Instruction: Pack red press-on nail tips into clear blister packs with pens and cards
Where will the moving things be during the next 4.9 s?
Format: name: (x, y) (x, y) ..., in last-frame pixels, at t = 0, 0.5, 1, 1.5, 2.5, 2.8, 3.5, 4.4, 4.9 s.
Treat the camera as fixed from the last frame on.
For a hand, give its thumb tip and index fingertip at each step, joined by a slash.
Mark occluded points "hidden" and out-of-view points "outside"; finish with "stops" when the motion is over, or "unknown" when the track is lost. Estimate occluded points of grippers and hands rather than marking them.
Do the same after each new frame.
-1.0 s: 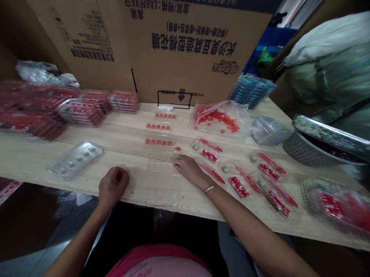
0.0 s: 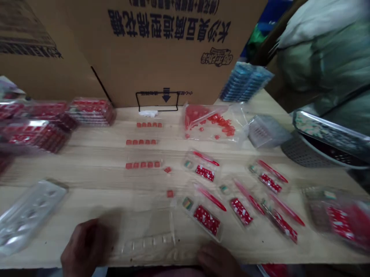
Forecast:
left hand: (103, 226)/(100, 222) outside outside outside outside/(156, 251) outside/(164, 245) (169, 268)/(166, 265) (132, 232)/(142, 222) (154, 249)/(156, 227)
right hand: (204, 266)/(192, 260) outside outside outside (164, 270)/(158, 270) (171, 272)/(160, 273) (168, 264)/(163, 267) (160, 195)/(161, 200) (159, 248)/(151, 249)

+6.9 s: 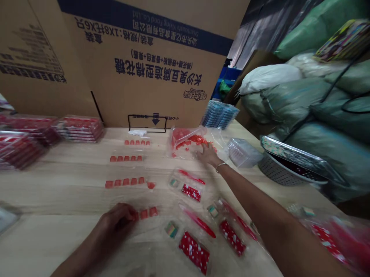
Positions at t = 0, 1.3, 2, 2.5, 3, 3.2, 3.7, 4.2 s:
clear nail tip tray: (139, 215) (120, 198) stops
handful of red nail tips: hidden (139, 246) (148, 270) (148, 275) outside outside stops
left hand: (133, 219)/(129, 227) (101, 269)/(106, 238) (130, 251)/(133, 254) outside outside outside (65, 261)/(77, 243) (71, 238)/(70, 236)
right hand: (197, 151)/(200, 145) (139, 274)/(127, 274) (139, 251)/(127, 251) outside outside outside (90, 225)/(92, 227) (95, 214)/(92, 215)

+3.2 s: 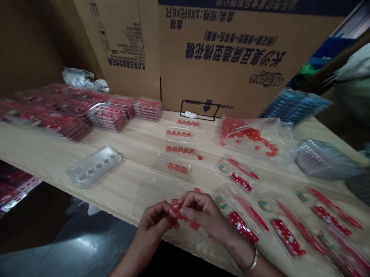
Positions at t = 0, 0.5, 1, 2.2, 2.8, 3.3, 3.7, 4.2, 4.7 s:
clear nail tip tray: (172, 165) (172, 165) (172, 165) (166, 171) (171, 165) stops
left hand: (178, 215)/(176, 220) (154, 186)/(158, 180) (157, 175)/(154, 174) (152, 167)/(155, 165) (149, 167)/(150, 163) (157, 207)/(157, 200) (196, 233)/(202, 233) (215, 274)/(203, 266) (148, 220)/(152, 217)
right hand: (181, 211)/(184, 211) (164, 172)/(166, 174) (164, 168)/(163, 167) (157, 165)/(155, 166) (199, 190)/(198, 197) (177, 204)/(174, 205) (209, 207)/(210, 212) (213, 268)/outside (161, 211)/(163, 214)

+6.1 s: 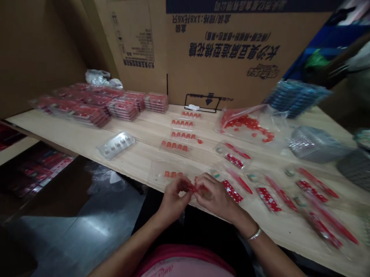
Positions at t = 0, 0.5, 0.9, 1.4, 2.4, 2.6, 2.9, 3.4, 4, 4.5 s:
clear nail tip tray: (166, 174) (166, 174) (166, 174) (166, 174) (166, 174) (166, 174) (166, 174) (158, 173) (174, 171) (167, 175)
left hand: (192, 191)/(192, 187) (192, 201)/(187, 193) (186, 210)/(177, 213) (176, 195)/(173, 206) (156, 174)/(158, 171) (153, 177)/(157, 172) (155, 176)/(157, 171) (154, 176)/(153, 164) (163, 174)/(166, 172) (187, 186)/(186, 184)
right hand: (197, 192)/(197, 193) (192, 201)/(191, 203) (179, 214)/(182, 211) (175, 199)/(177, 197) (159, 175)/(158, 174) (158, 177)/(156, 179) (160, 173)/(159, 173) (161, 174)/(159, 176) (202, 179)/(199, 183) (187, 182)/(185, 182)

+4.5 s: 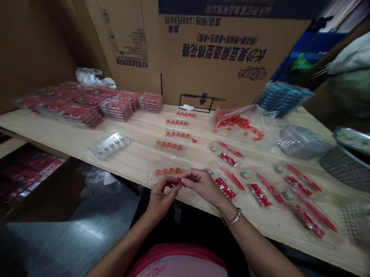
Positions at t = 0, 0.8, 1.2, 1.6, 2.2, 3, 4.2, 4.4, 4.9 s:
clear blister pack with red pen and card: (225, 182) (225, 182) (225, 182) (225, 182) (225, 182) (225, 182) (197, 177) stops
clear nail tip tray: (165, 172) (165, 172) (165, 172) (165, 172) (166, 169) (170, 168) (187, 174) (198, 168) (199, 164)
left hand: (181, 185)/(180, 183) (175, 202)/(172, 195) (172, 200)/(167, 200) (150, 183)/(149, 176) (149, 178)/(153, 171) (154, 177)/(150, 165) (178, 171)/(179, 167) (187, 162)/(187, 158) (188, 156)/(189, 150)
right hand: (180, 181)/(179, 180) (177, 203)/(171, 205) (169, 201)/(170, 201) (154, 180)/(154, 180) (195, 184)/(194, 178) (245, 130)/(238, 123) (207, 188)/(202, 177) (209, 173)/(210, 161) (212, 167)/(209, 158)

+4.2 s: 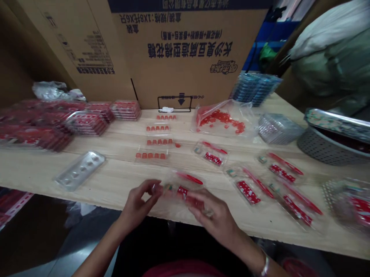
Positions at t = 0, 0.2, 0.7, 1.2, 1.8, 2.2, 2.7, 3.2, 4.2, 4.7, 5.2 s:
clear blister pack with red pen and card: (183, 190) (184, 182) (183, 185) (180, 194) (155, 192) (127, 189) (128, 190) (128, 190) (128, 190) (125, 192) hidden
clear blister pack with red pen and card: (211, 154) (211, 154) (211, 154) (211, 154) (211, 154) (211, 154) (211, 154) (211, 154) (194, 162) (126, 186) hidden
clear nail tip tray: (151, 155) (151, 155) (151, 155) (151, 155) (151, 155) (151, 155) (153, 159) (153, 163) (195, 156) (124, 181) hidden
clear nail tip tray: (168, 193) (181, 180) (183, 174) (179, 189) (158, 185) (129, 183) (129, 184) (129, 184) hidden hidden hidden
left hand: (158, 191)/(160, 184) (170, 174)/(170, 169) (171, 167)/(172, 159) (171, 201)/(169, 173) (159, 212)/(159, 181) (129, 180)/(132, 164) (142, 161)/(145, 154) (148, 159)/(147, 150) (145, 170)/(142, 166) (116, 188)/(111, 175) unknown
right hand: (191, 205)/(185, 193) (195, 182)/(194, 169) (197, 175)/(192, 166) (191, 190)/(184, 175) (187, 174)/(184, 162) (181, 164)/(177, 156) (191, 136)/(188, 131) (169, 173)/(159, 163) (196, 176)/(192, 153) (136, 181)/(135, 159) (197, 178)/(200, 162)

